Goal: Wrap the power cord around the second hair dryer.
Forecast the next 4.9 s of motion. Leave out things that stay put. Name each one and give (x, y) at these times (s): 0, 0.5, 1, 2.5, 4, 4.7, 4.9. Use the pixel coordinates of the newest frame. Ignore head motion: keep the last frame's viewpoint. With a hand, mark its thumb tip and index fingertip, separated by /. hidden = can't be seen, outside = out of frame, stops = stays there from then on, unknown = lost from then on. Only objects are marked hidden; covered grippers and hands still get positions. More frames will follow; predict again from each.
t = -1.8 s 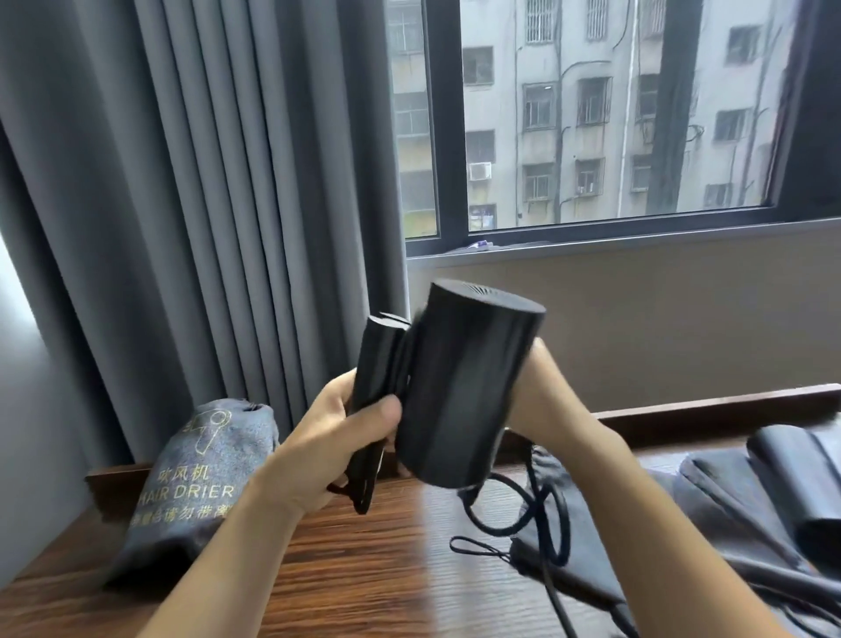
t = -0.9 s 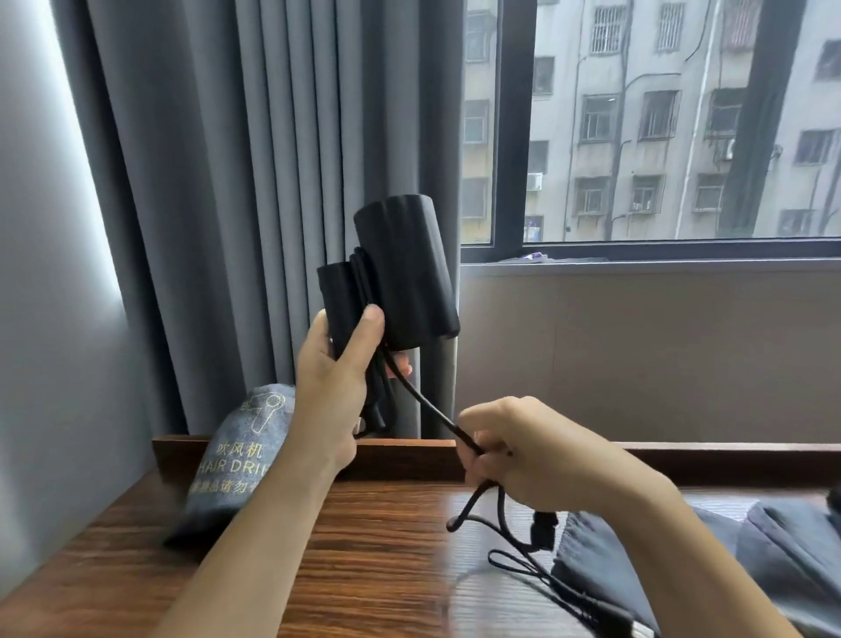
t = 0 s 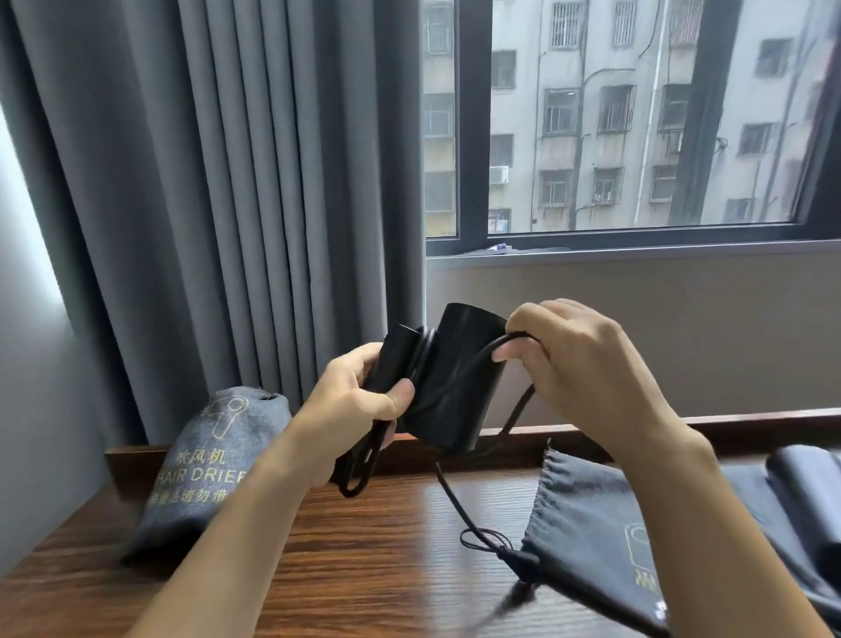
black hair dryer with power cord: (440, 381) (473, 462) (396, 315) (340, 291) (175, 265) outside (23, 63)
left hand: (415, 391)/(417, 372) (459, 431)/(465, 427) (362, 310)/(392, 321) (307, 280)/(315, 300) (151, 263)/(150, 273) outside outside/(0, 76)
right hand: (503, 333)/(524, 342) (526, 346)/(523, 347) (400, 444)/(394, 427) (352, 433)/(350, 425) (407, 441)/(436, 475) (369, 447)/(378, 454) (386, 407)/(399, 418)

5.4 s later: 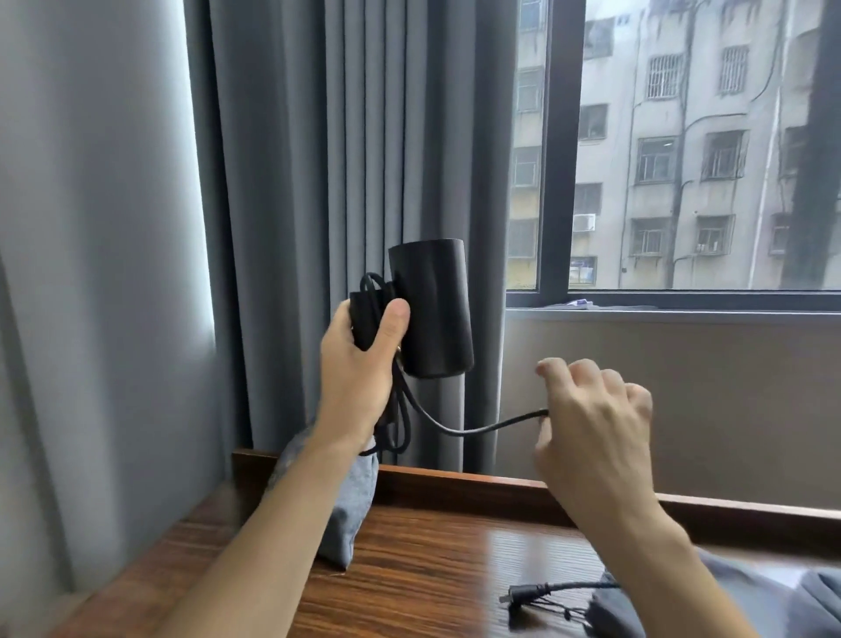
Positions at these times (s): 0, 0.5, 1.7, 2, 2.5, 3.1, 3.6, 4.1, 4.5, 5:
black hair dryer with power cord: (418, 318) (426, 364) (430, 350) (431, 357) (488, 442) (511, 478) (445, 375) (439, 381) (496, 464) (535, 505)
left hand: (398, 301)/(396, 315) (411, 344)/(410, 351) (416, 340)/(412, 359) (429, 350)/(400, 334) (483, 416)/(483, 417) (520, 440)/(532, 401) (445, 360)/(446, 368) (434, 364)/(433, 369) (504, 438)/(497, 428) (535, 477)/(535, 463)
right hand: (565, 436)/(551, 390) (480, 425)/(480, 438) (431, 474)/(444, 482) (450, 468)/(454, 474) (569, 381)/(573, 393) (547, 411)/(544, 420) (455, 484)/(453, 469) (460, 468)/(450, 468) (534, 423)/(533, 428) (554, 416)/(550, 425)

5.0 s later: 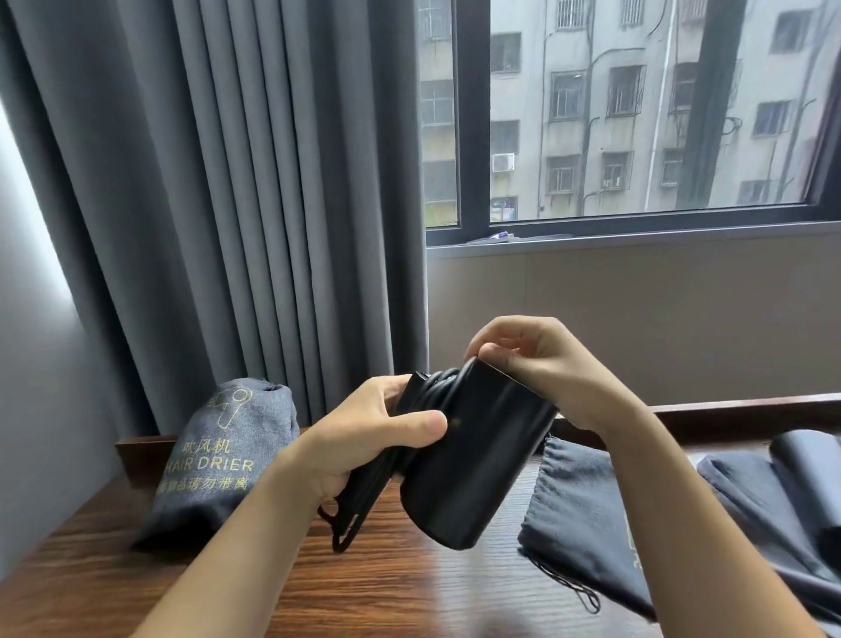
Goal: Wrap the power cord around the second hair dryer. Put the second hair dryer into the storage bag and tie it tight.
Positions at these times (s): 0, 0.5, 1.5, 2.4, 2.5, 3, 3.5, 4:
black hair dryer with power cord: (460, 450) (400, 343) (457, 451) (582, 441) (590, 446) (636, 448) (671, 443) (605, 404)
gray drawstring hair dryer bag: (594, 516) (594, 516) (594, 516) (575, 542) (573, 544) (565, 555) (574, 531) (354, 471)
left hand: (456, 422)/(459, 404) (377, 322)/(413, 332) (449, 426)/(444, 432) (558, 421)/(550, 430) (565, 424)/(555, 437) (526, 440)/(531, 480) (533, 472)/(528, 474) (404, 339)/(413, 330)
right hand: (476, 352)/(472, 363) (405, 366)/(398, 336) (510, 446)/(445, 437) (672, 451)/(565, 440) (690, 460)/(581, 446) (711, 462)/(579, 453) (744, 464)/(612, 440) (658, 426)/(588, 406)

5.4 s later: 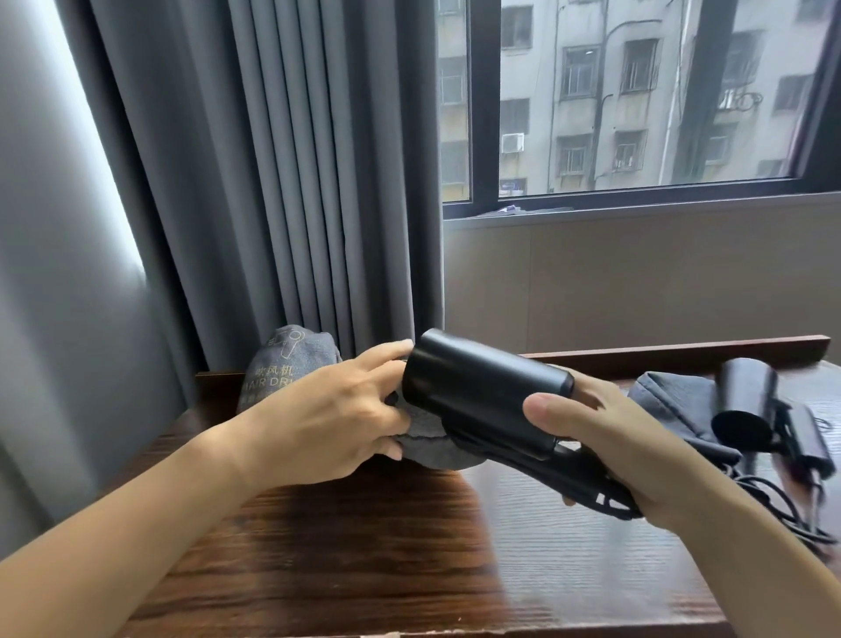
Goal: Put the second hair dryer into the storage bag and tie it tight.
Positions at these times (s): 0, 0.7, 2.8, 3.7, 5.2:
black hair dryer with power cord: (486, 401) (476, 420) (461, 479) hidden hidden
gray drawstring hair dryer bag: (427, 445) (425, 473) (314, 503) (465, 321) (454, 378)
left hand: (403, 441)/(385, 436) (401, 475)/(400, 469) (469, 515)/(414, 395) (384, 238)/(392, 236) (342, 224)/(366, 260)
right hand: (532, 410)/(493, 380) (521, 434)/(485, 390) (536, 360)/(502, 361) (516, 135)/(525, 115) (606, 169)/(596, 182)

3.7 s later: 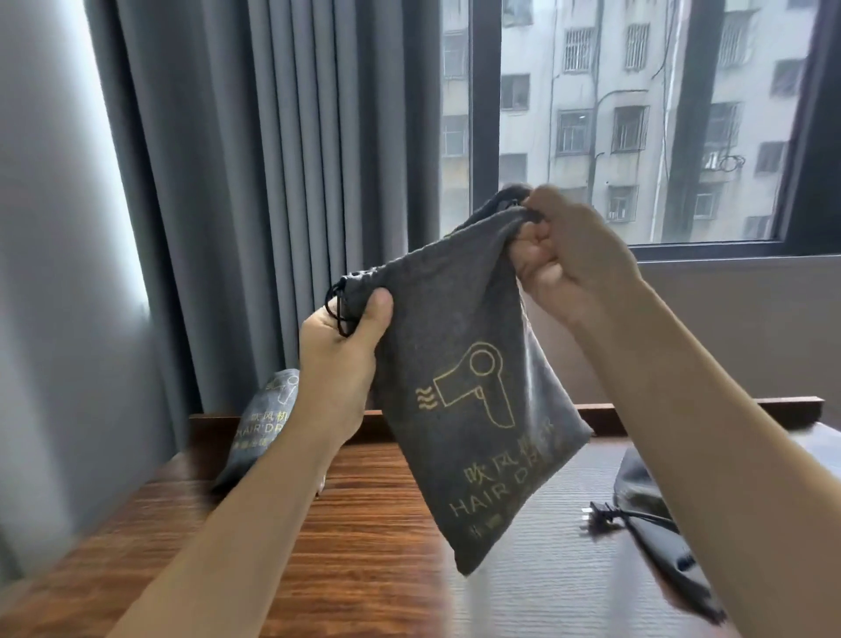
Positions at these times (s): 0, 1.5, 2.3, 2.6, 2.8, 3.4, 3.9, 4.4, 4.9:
gray drawstring hair dryer bag: (463, 388) (448, 441) (451, 444) (454, 443) (452, 439) (447, 415) (457, 439) (466, 441) (474, 442)
left hand: (387, 300)/(395, 299) (348, 283)/(369, 317) (363, 271)/(372, 297) (347, 268)/(360, 288) (329, 270)/(344, 284) (271, 257)/(284, 257) (358, 161)/(380, 185) (451, 142)/(453, 171) (454, 279)/(455, 225)
right hand: (512, 213)/(520, 199) (596, 243)/(586, 255) (589, 326)/(561, 311) (597, 302)/(597, 315) (598, 269)/(597, 278) (644, 240)/(650, 241) (558, 183)/(555, 210) (412, 218)/(410, 277) (456, 223)/(445, 249)

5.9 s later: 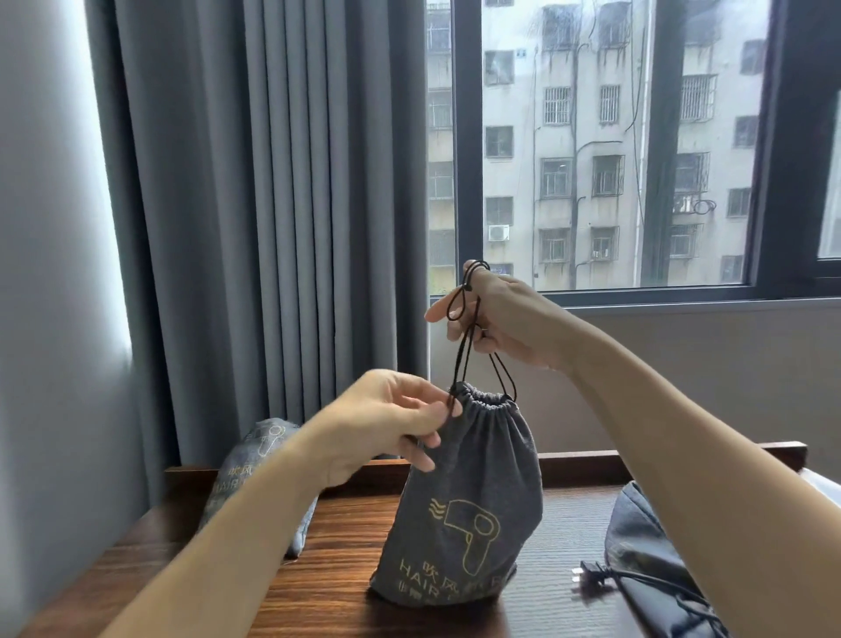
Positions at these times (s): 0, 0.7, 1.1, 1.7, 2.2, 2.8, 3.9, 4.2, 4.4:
gray drawstring hair dryer bag: (463, 502) (454, 506) (452, 507) (450, 505) (454, 500) (446, 510) (372, 451) (380, 458) (379, 463)
left hand: (447, 415)/(452, 408) (470, 345)/(447, 342) (487, 349)/(474, 344) (457, 347)/(462, 362) (370, 331)/(377, 321) (302, 414)/(300, 402) (376, 449)/(354, 457) (376, 464)/(339, 444) (377, 470)/(336, 460)
right hand: (469, 266)/(436, 320) (438, 267)/(404, 327) (456, 266)/(416, 319) (455, 269)/(413, 315) (487, 279)/(442, 323) (552, 410)/(511, 427) (375, 460)/(381, 451) (382, 456)/(394, 472) (383, 463)/(405, 463)

